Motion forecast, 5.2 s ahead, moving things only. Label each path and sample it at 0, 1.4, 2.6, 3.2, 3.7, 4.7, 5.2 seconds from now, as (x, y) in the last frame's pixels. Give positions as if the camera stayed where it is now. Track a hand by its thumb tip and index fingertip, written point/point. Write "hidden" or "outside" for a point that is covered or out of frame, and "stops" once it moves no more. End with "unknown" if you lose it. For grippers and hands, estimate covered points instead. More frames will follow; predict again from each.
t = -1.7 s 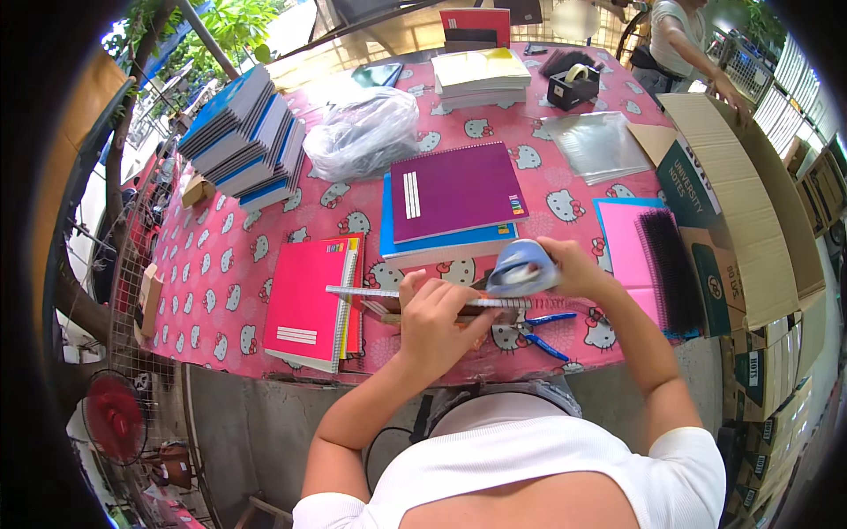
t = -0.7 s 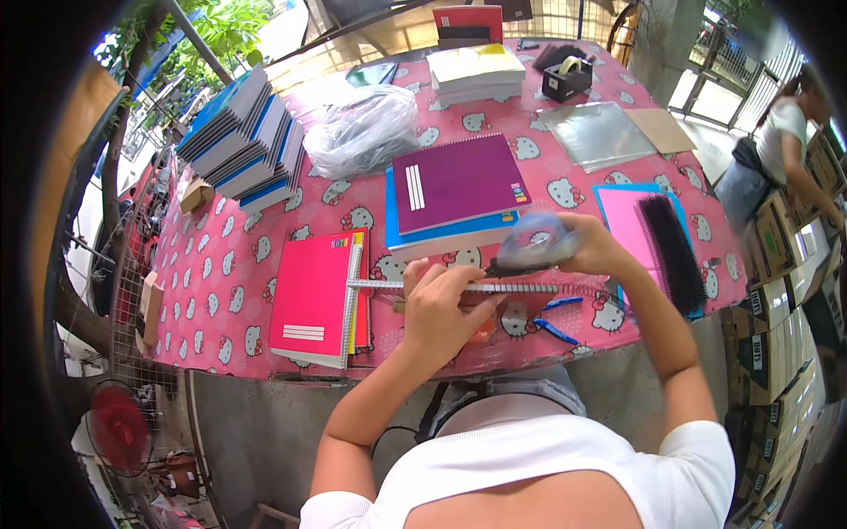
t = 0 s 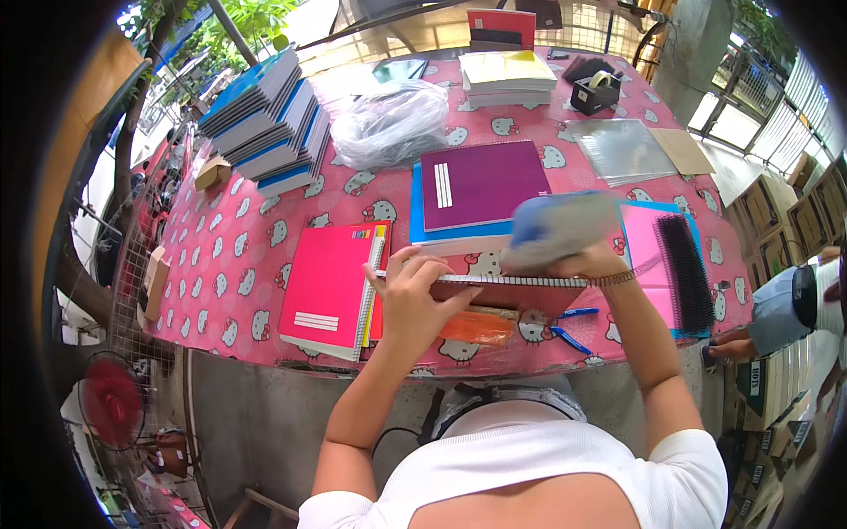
blue slipper: (561, 230) (430, 250) (540, 267) stops
brown notebook: (487, 290) (476, 304) (454, 265) (461, 300) (456, 294) (327, 279) (327, 279)
blue-handled pliers: (566, 327) (566, 327) (566, 327) (552, 374) (528, 357) (580, 337) (580, 337)
bundle of black spiral coils: (686, 272) (686, 272) (646, 267) stops
pink sheet: (652, 264) (652, 264) (615, 266) stops
black spiral coil: (543, 280) (490, 308) (482, 255) (525, 305) (523, 291) hidden hidden
left hand: (474, 294)/(453, 278) (399, 283)/(389, 260) (382, 323)/(341, 316) (507, 349)/(496, 347) (494, 331)/(497, 321) (383, 213)/(367, 195) (389, 157)/(393, 152)
right hand: (538, 274)/(523, 240) (470, 269)/(454, 242) (609, 286)/(639, 252) (551, 391)/(550, 349) (542, 365)/(525, 351) (540, 178)/(545, 173) (540, 172)/(544, 166)

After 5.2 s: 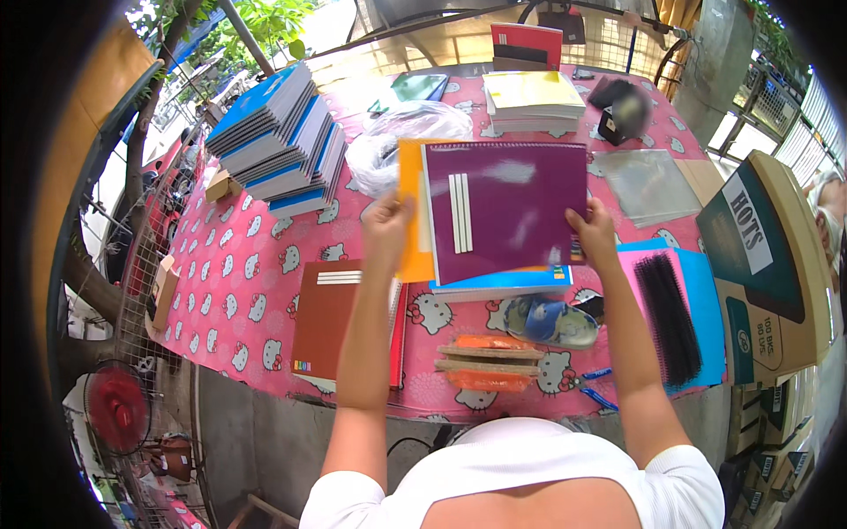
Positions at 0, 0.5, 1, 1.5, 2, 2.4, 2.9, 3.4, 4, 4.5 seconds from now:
orange notebook: (416, 212) (347, 249) (488, 342) (489, 358) (487, 355) (486, 359) (479, 358) (481, 360) (479, 361) (483, 369)
purple notebook: (506, 209) (511, 231) stops
black spiral coil: hidden hidden hidden hidden (631, 363) (625, 366) (623, 371) (628, 366) (630, 367) (602, 386)
left hand: (409, 198)/(414, 191) (277, 328)/(267, 300) (409, 333)/(363, 287) (558, 364)/(560, 343) (556, 358)/(559, 345) (559, 369)/(559, 355) (558, 365)/(558, 351) (553, 367)/(562, 354) (555, 368)/(560, 349) (544, 383)/(544, 370)
right hand: (568, 213)/(572, 206) (535, 303)/(565, 231) (541, 364)/(539, 355) (631, 293)/(644, 288) (598, 372)/(599, 345) (591, 371)/(587, 358) (593, 370)/(587, 355) (582, 366)/(588, 355) (580, 366)/(584, 359) (582, 333)/(593, 316)

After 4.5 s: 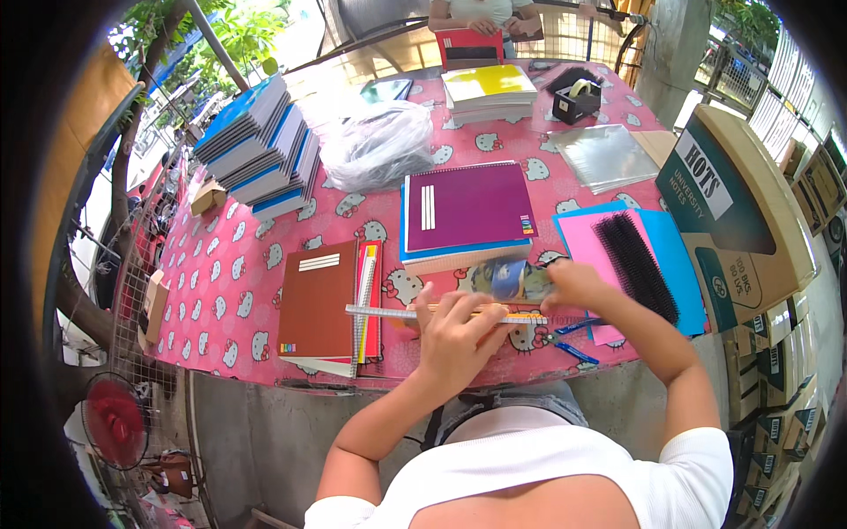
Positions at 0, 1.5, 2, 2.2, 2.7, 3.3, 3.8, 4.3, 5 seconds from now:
blue slipper: (511, 279) (525, 263) (475, 266) (470, 265) (437, 265) (416, 255) (517, 264) (531, 287) (531, 287)
orange notebook: (443, 316) (454, 308) (467, 305) (470, 305) (470, 309) (465, 312) (468, 308) (478, 292) (524, 287)
blue-handled pliers: (570, 341) (570, 341) (570, 341) (570, 341) (570, 341) (570, 341) (570, 341) (572, 346) (511, 339)
black spiral coil: (562, 321) (517, 304) (526, 297) (513, 298) (501, 300) (472, 303) (472, 295) (485, 261) (528, 266)
left hand: (505, 326)/(501, 311) (465, 309)/(441, 295) (440, 303)/(413, 290) (433, 306)/(410, 290) (412, 299)/(387, 283) (380, 306)/(365, 283) (365, 295)/(365, 289) (404, 270)/(392, 267) (473, 293)/(475, 289)
right hand: (547, 292)/(555, 275) (526, 289)/(503, 254) (496, 286)/(484, 256) (492, 284)/(478, 255) (468, 281)/(445, 258) (438, 279)/(413, 258) (540, 295)/(549, 275) (570, 357)/(577, 333) (528, 332)/(508, 325)

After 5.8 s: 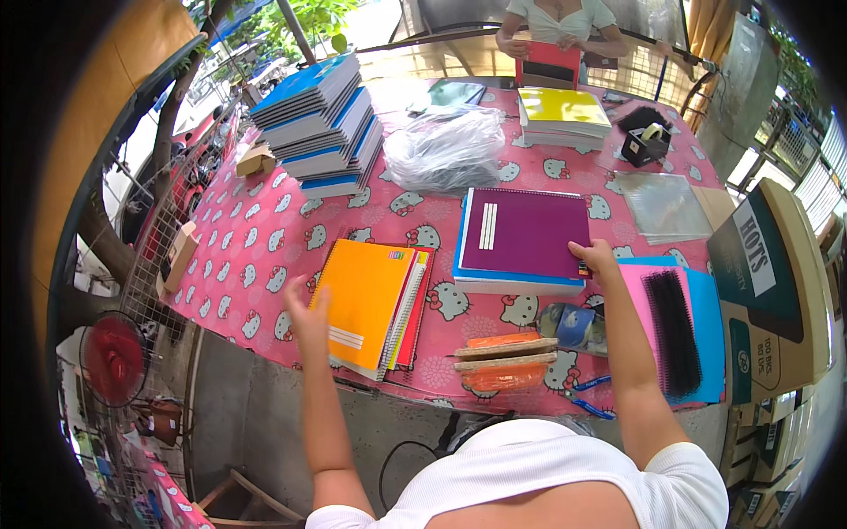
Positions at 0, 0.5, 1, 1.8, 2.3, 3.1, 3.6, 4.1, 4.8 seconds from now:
purple notebook: (524, 234) (532, 205) (523, 290) (490, 351) (483, 349) (486, 353) (480, 354) (481, 361) (476, 370)
black spiral coil: hidden hidden hidden hidden (629, 345) (626, 361) (635, 367) (646, 382) (610, 394)
left hand: (325, 290)/(300, 275) (468, 207)/(458, 187) (443, 301)/(432, 277) (556, 369)/(563, 346) (561, 349)/(563, 337) (568, 363)/(563, 350) (559, 364)/(556, 354) (559, 376)/(557, 365) (547, 391)/(554, 366)
right hand: (568, 243)/(577, 243) (581, 237)/(596, 209) (573, 331)/(583, 302) (647, 292)/(653, 291) (610, 346)/(606, 327) (605, 364)/(601, 354) (587, 370)/(594, 350) (575, 378)/(584, 365) (575, 381)/(582, 373)

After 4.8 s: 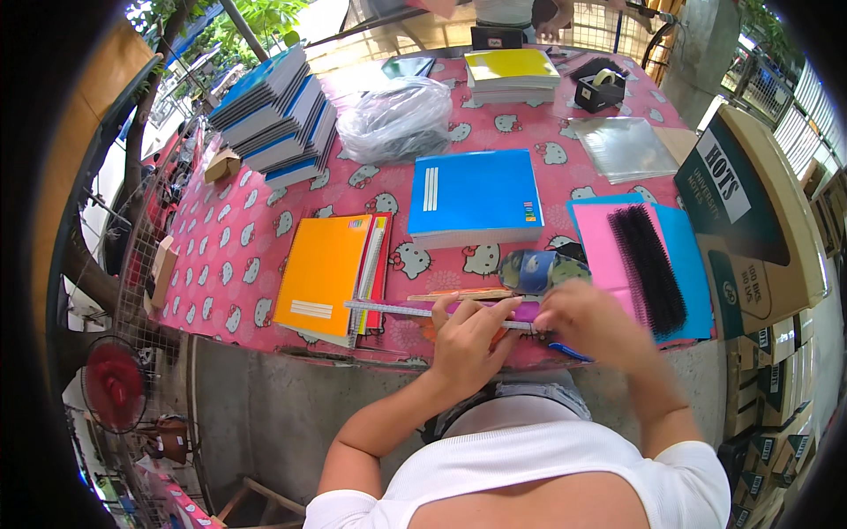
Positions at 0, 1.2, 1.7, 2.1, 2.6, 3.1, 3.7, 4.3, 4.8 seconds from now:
blue slipper: (544, 271) (563, 228) (504, 244) (467, 237) (405, 254) (397, 256) (557, 276) stops
purple notebook: (437, 313) (462, 294) (449, 294) (456, 293) (446, 295) (446, 296) (457, 289) (466, 292) (482, 283)
black spiral coil: (582, 328) (534, 284) (530, 287) (504, 280) (485, 287) (476, 283) (473, 264) (487, 281) (493, 259)
left hand: (515, 331)/(515, 301) (471, 300)/(457, 284) (443, 294)/(423, 279) (422, 297)/(400, 278) (397, 291)/(368, 265) (374, 290)/(362, 269) (379, 287)/(371, 266) (406, 290)/(399, 270) (413, 270)/(406, 254)
right hand: (543, 317)/(550, 309) (555, 268)/(530, 235) (514, 274)/(496, 241) (485, 267)/(464, 238) (465, 264)/(441, 241) (455, 272)/(437, 243) (616, 234)/(621, 214) (425, 309)/(425, 278) (567, 357)/(574, 327)

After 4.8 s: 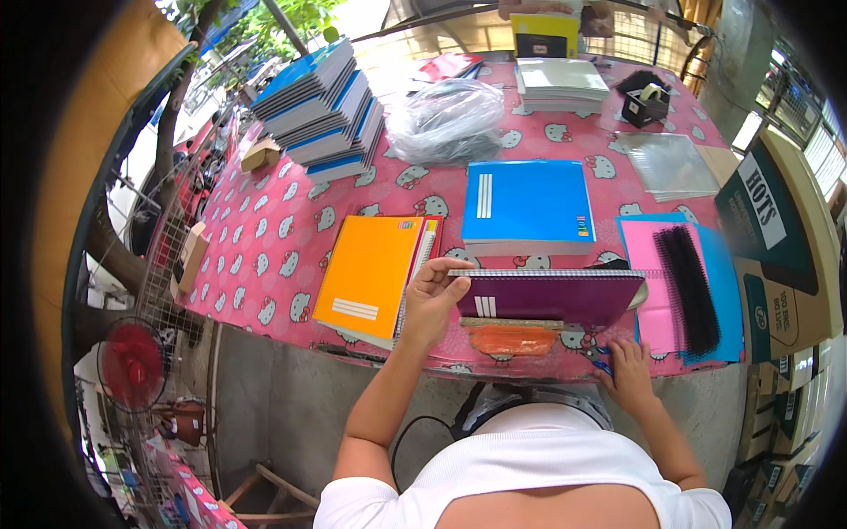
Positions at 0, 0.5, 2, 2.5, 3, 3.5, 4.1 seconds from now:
purple notebook: (545, 298) (621, 275) (370, 279) (373, 272) stops
light blue notebook: (527, 202) (527, 202) (522, 203) (543, 180) (526, 188) (529, 284) (505, 297)
blue-handled pliers: (602, 360) (599, 325) (605, 351) stops
black spiral coil: (549, 272) (615, 260) (414, 289) (417, 281) (420, 270) (425, 255) (425, 255)
left hand: (469, 278)/(463, 262) (560, 282)/(555, 281) (421, 230)/(398, 202) (475, 155)/(447, 136) (472, 202)/(464, 194) (455, 295)/(448, 284) (474, 317)/(423, 289)
right hand: (604, 371)/(614, 342) (591, 337)/(609, 295) (560, 211)/(577, 215) (585, 203)/(601, 182) (573, 231)/(582, 207) (568, 313)/(574, 293) (557, 327)/(565, 305)

